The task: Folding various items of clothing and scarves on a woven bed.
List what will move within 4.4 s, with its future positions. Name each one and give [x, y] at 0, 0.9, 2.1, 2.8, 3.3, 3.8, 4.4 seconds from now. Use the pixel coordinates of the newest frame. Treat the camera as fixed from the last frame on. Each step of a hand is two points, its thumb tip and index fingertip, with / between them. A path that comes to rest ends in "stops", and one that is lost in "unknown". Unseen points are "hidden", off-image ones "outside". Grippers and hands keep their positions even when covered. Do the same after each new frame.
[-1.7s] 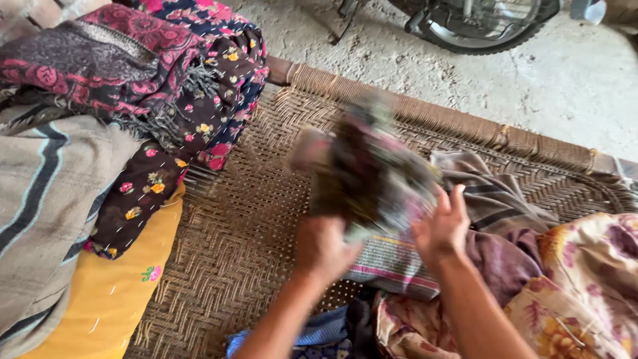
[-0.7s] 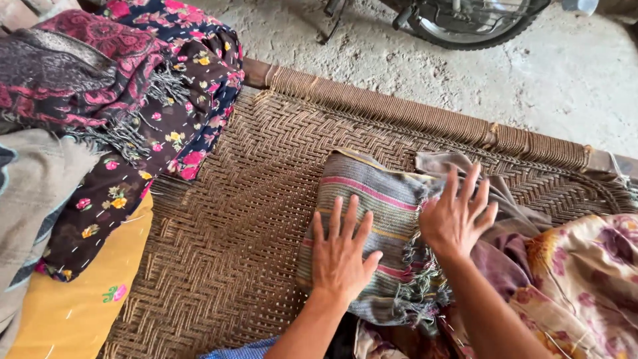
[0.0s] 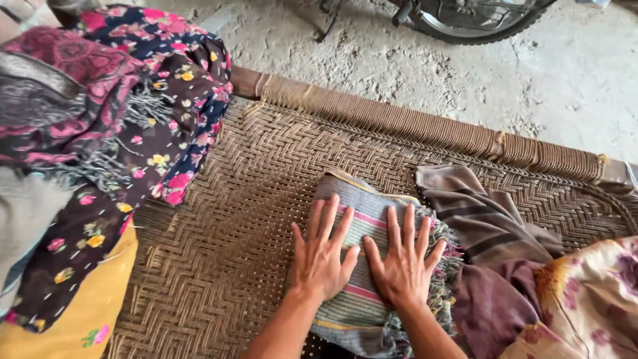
grey striped fringed scarf: [374, 259] [374, 259] [374, 259] [363, 262] [358, 261] [340, 255] [256, 272]
left hand: [359, 248]/[349, 204] [357, 246]/[342, 214] [343, 256]/[313, 217] [346, 263]/[305, 216] [329, 288]/[305, 279] [291, 236]/[272, 246] [208, 289]/[176, 257]
right hand: [366, 241]/[394, 208] [375, 236]/[392, 201] [377, 270]/[393, 232] [382, 265]/[397, 228] [345, 198]/[364, 170] [367, 210]/[383, 216] [308, 215]/[320, 198]

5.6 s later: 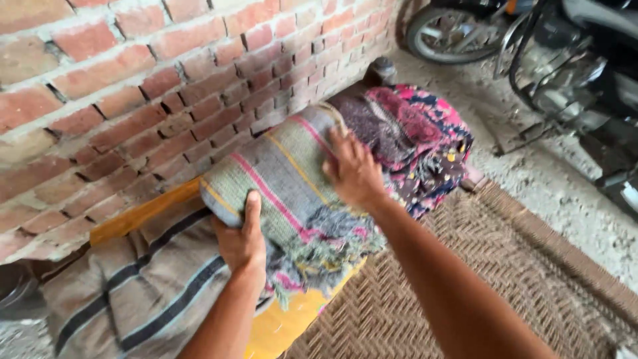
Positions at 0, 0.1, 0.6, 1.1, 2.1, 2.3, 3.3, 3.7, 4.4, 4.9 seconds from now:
grey striped fringed scarf: [289, 194] [289, 193] [304, 199] [304, 190] stops
left hand: [252, 194]/[221, 204] [252, 196]/[224, 207] [300, 180]/[262, 154] [314, 182]/[284, 155] [275, 182]/[249, 155] [273, 180]/[245, 155] outside outside outside outside
right hand: [325, 161]/[336, 127] [335, 147]/[368, 121] [306, 168]/[306, 127] [310, 173]/[309, 136] [283, 178]/[296, 142] [281, 189]/[296, 143] outside outside outside outside

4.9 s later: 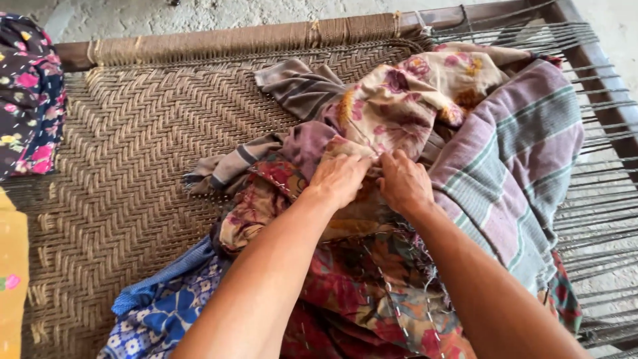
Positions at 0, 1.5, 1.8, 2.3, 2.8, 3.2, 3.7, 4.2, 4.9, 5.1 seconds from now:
mauve scarf with pink tassels: [309, 143] [300, 152] [295, 149] [211, 106] outside outside outside outside hidden outside
cream floral quilt: [389, 120] [434, 103] stops
left hand: [352, 177]/[371, 154] [268, 144]/[280, 123] [281, 122]/[277, 123] outside unknown
right hand: [380, 180]/[386, 163] [287, 131]/[292, 127] [275, 105]/[283, 106] [114, 86]/[141, 14] outside outside unknown

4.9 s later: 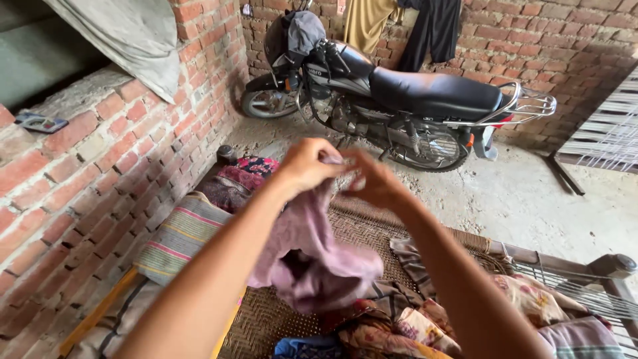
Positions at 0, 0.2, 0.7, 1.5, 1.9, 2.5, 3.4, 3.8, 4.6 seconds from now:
mauve scarf with pink tassels: [314, 244] [334, 263] [378, 302] [353, 339] [393, 356] [382, 337] [374, 346] [368, 331] [369, 336]
left hand: [342, 171]/[337, 161] [384, 184]/[375, 172] [377, 269]/[366, 251] [440, 308]/[415, 289] [445, 298]/[431, 291] [421, 293]/[403, 274] [400, 287]/[394, 278] [372, 259]/[365, 258] [371, 273]/[368, 276]
right hand: [338, 200]/[336, 161] [366, 203]/[362, 196] [435, 246]/[420, 233] [430, 277]/[435, 273] [429, 307]/[437, 301] [435, 287]/[430, 285] [420, 289]/[405, 278] [404, 292]/[400, 288] [406, 283]/[404, 271]

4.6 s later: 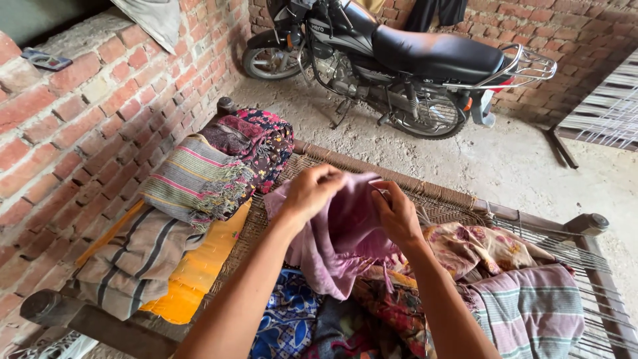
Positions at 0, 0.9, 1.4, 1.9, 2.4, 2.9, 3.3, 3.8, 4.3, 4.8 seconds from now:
mauve scarf with pink tassels: [341, 231] [348, 227] [345, 235] [355, 226] [360, 220] [360, 227] [365, 211] [360, 220] [364, 210] [361, 222]
left hand: [342, 175]/[341, 180] [337, 214]/[332, 224] [360, 195]/[355, 193] [348, 203]/[346, 202] [356, 206]/[351, 203] [375, 180]/[373, 180] [365, 200]/[362, 191] [376, 170]/[380, 167] [363, 208]/[359, 216] [390, 178]/[375, 180]
right hand: [376, 192]/[376, 184] [409, 176]/[399, 167] [357, 215]/[357, 206] [404, 187]/[402, 173] [399, 193]/[380, 181] [370, 208]/[367, 186] [393, 179]/[381, 167] [376, 200]/[375, 161] [420, 184]/[412, 163] [381, 191]/[383, 186]

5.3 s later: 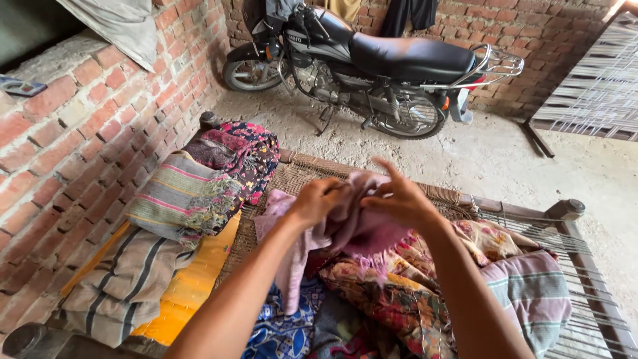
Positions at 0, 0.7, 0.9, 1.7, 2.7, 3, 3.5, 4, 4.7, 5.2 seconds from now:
mauve scarf with pink tassels: [341, 219] [339, 211] [349, 233] [344, 232] [356, 223] [354, 237] [352, 242] [349, 243] [350, 230] [344, 233]
left hand: [343, 187]/[343, 195] [329, 184]/[326, 194] [365, 176]/[363, 177] [360, 185]/[355, 181] [352, 199]/[344, 207] [365, 201]/[353, 199] [369, 194]/[362, 190] [357, 191]/[354, 188] [349, 198]/[338, 194] [342, 204]/[341, 197]
right hand: [366, 201]/[380, 159] [379, 193]/[387, 173] [353, 200]/[352, 179] [362, 197]/[360, 193] [393, 183]/[389, 176] [377, 202]/[376, 199] [368, 201]/[366, 199] [359, 204]/[362, 204] [387, 184]/[381, 176] [375, 189]/[378, 187]

